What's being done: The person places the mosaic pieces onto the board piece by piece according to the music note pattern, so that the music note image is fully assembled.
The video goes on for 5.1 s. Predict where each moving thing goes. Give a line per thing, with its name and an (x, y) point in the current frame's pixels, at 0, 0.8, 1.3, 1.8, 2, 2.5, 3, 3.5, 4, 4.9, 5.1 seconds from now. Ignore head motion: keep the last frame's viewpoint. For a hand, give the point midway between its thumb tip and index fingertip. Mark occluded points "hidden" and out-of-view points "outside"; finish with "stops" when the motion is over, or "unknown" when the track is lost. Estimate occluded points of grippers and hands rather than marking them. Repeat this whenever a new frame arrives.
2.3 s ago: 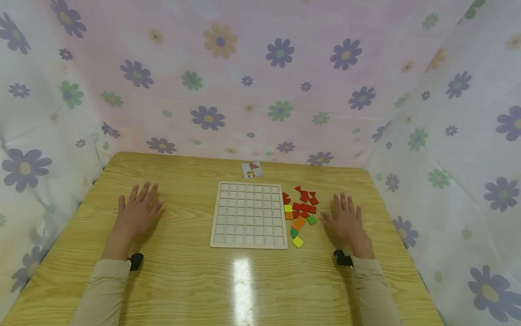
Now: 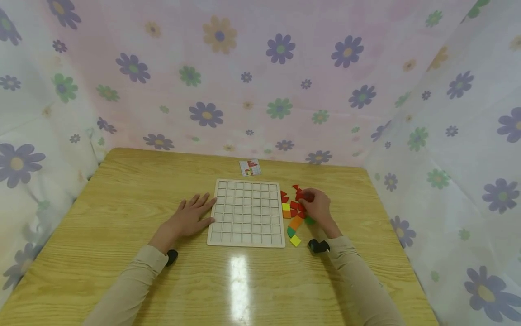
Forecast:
red square tile: (300, 197) (281, 203) (268, 206) (260, 202) (256, 201) (252, 195) (249, 188) stops
right hand: (305, 197) (288, 202) (275, 206) (267, 203) (263, 202) (258, 195) (255, 187) stops

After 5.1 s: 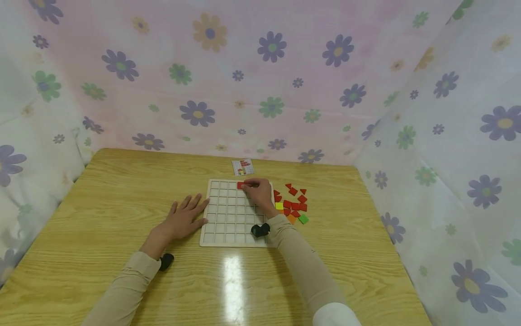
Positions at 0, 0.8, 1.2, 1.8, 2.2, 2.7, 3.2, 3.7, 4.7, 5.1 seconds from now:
right hand: (247, 184) (247, 184) (247, 184) (267, 180) (295, 181) (295, 184) (294, 186) (294, 186) (292, 185) (283, 184)

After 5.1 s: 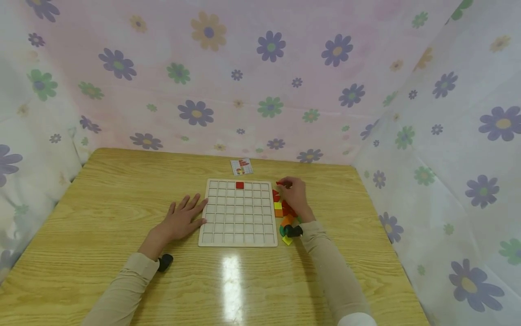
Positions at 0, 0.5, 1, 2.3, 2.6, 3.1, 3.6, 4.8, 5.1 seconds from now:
red triangle tile: (279, 183) (263, 188) (256, 190) (248, 185) stops
right hand: (282, 184) (267, 191) (260, 192) (252, 185) (251, 185) (251, 186) (251, 186) (294, 186) (297, 191)

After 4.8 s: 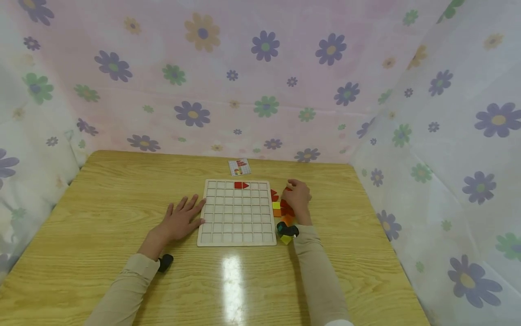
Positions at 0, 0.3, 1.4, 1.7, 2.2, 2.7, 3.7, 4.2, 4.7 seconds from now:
red square tile: (287, 189) (287, 189) (286, 190) (284, 190) (270, 189) (254, 194) (240, 195) stops
right hand: (291, 186) (294, 191) (292, 191) (290, 193) (276, 190) (262, 195) (246, 193) stops

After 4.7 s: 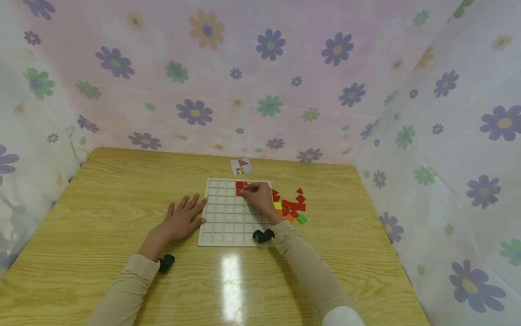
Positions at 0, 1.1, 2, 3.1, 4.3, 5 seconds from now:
red square tile: (286, 204) (286, 204) (286, 204) (286, 204) (286, 205) (275, 199)
right hand: (247, 191) (246, 192) (247, 192) (293, 205) (292, 204) (278, 201)

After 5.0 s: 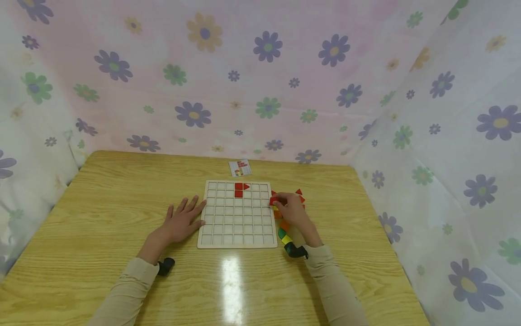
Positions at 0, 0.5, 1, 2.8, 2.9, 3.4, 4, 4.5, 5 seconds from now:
red square tile: (274, 200) (260, 202) (255, 199) (246, 194) stops
right hand: (277, 202) (266, 203) (260, 200) (253, 193) (253, 193) (253, 193) (253, 194) (253, 193) (259, 189)

